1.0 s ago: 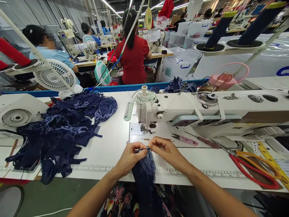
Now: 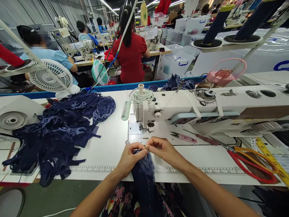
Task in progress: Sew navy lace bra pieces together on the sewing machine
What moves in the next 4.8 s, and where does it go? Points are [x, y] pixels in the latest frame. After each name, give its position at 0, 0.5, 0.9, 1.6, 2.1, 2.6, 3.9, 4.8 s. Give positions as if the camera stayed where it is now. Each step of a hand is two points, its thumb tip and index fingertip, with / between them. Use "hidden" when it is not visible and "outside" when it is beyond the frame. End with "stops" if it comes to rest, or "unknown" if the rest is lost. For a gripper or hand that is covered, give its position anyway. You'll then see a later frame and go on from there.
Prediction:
navy lace bra cup: [144, 175] [150, 172] [152, 169] [152, 170] [143, 175] [141, 172] [132, 190] [125, 176]
left hand: [148, 149]/[145, 153] [138, 144]/[138, 148] [140, 144]/[140, 146] [141, 146]/[143, 147] [147, 152]/[147, 154] [148, 155]/[147, 157] [131, 153]/[142, 157] [128, 153]/[130, 156]
right hand: [147, 145]/[149, 150] [144, 145]/[146, 149] [145, 144]/[147, 148] [146, 144]/[147, 147] [148, 149]/[147, 153] [146, 148]/[149, 154] [141, 159]/[136, 166] [135, 149]/[137, 153]

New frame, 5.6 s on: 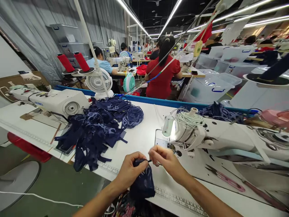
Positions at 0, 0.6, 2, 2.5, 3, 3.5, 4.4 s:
navy lace bra cup: [143, 182] [123, 174] [159, 196] [132, 187] [149, 172] [154, 171] [157, 167]
left hand: [149, 162]/[146, 165] [124, 155]/[124, 157] [167, 171]/[164, 174] [135, 167]/[141, 167] [162, 154]/[163, 156] [167, 153]/[168, 155] [164, 149]/[165, 150]
right hand: [151, 149]/[150, 156] [133, 111]/[130, 113] [169, 172]/[165, 174] [142, 170]/[142, 171] [174, 153]/[165, 147] [171, 154]/[170, 158] [171, 162]/[170, 156]

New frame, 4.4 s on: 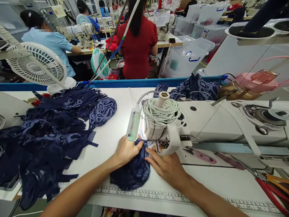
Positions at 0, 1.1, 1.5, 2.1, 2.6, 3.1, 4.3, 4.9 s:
navy lace bra cup: [132, 168] [134, 162] [134, 162] [132, 164] [134, 165] [135, 162] outside [163, 215]
left hand: [140, 142]/[141, 143] [140, 138]/[138, 140] [140, 137]/[139, 139] [142, 138]/[140, 139] [141, 138]/[141, 138] [140, 138]/[139, 138] [137, 186]/[143, 171] [145, 179]/[148, 179]
right hand: [148, 157]/[147, 148] [151, 151]/[146, 144] [161, 146]/[158, 149] [169, 144]/[163, 147] [157, 151]/[148, 145] [155, 151]/[148, 144] [142, 188]/[140, 185] [162, 183]/[163, 190]

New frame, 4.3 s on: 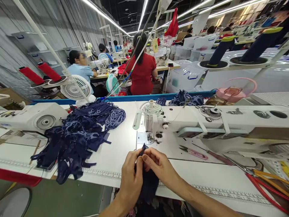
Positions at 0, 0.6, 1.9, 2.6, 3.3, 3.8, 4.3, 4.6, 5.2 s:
navy lace bra cup: [148, 178] [157, 175] [128, 125] stops
navy mesh bra band: hidden hidden hidden hidden [151, 175] [152, 158] [153, 157] stops
left hand: [141, 157]/[145, 151] [146, 157]/[149, 159] [120, 118]/[120, 112] [65, 129]/[68, 135] [125, 174]/[133, 174] [117, 161]/[122, 149] [165, 193]/[158, 162] [167, 196]/[160, 166] [164, 190]/[158, 161]
right hand: [143, 155]/[143, 159] [157, 159]/[159, 165] [137, 157]/[135, 150] [139, 156]/[135, 155] [174, 174]/[172, 185] [183, 168]/[181, 168] unknown

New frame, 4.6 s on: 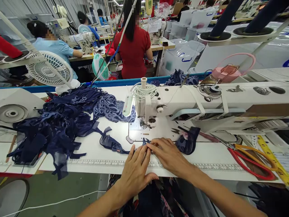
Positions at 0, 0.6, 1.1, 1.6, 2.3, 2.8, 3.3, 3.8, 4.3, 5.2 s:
navy mesh bra band: [146, 144] [147, 144] [147, 142] [147, 141] [146, 141] [147, 145] [145, 149] [135, 153] [133, 155] [130, 159]
pink thread snips: [182, 133] [182, 133] [182, 133] [182, 133] [182, 133] [182, 133] [182, 133] [182, 133] [179, 135] [149, 161]
left hand: [159, 176]/[152, 150] [156, 171]/[150, 145] [152, 166]/[148, 145] [152, 164]/[148, 145] [150, 161]/[148, 146] [141, 144]/[141, 147] [139, 149]/[140, 142] [143, 149]/[145, 152] [145, 155]/[142, 159] [143, 160]/[140, 159]
right hand: [158, 149]/[149, 145] [153, 146]/[147, 139] [153, 148]/[148, 143] [154, 147]/[148, 143] [153, 148]/[147, 144] [156, 152]/[152, 145] [148, 153]/[151, 160] [159, 157]/[155, 156] [180, 137]/[177, 135] [147, 160]/[155, 171]

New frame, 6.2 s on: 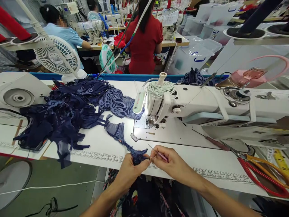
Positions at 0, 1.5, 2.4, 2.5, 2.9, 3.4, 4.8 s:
navy mesh bra band: [139, 156] [149, 153] stops
pink thread snips: [159, 154] [163, 149] [152, 151] [152, 151] [153, 151] [153, 150] [196, 137]
left hand: [151, 158]/[149, 160] [147, 148]/[144, 151] [149, 149]/[148, 152] [148, 150]/[147, 152] [148, 149]/[148, 152] [148, 148]/[147, 151] [148, 146]/[145, 152]
right hand: [148, 157]/[154, 162] [154, 149]/[157, 150] [152, 153]/[159, 163] [152, 153]/[160, 163] [153, 152]/[160, 163] [153, 152]/[160, 162] [164, 145]/[161, 143]

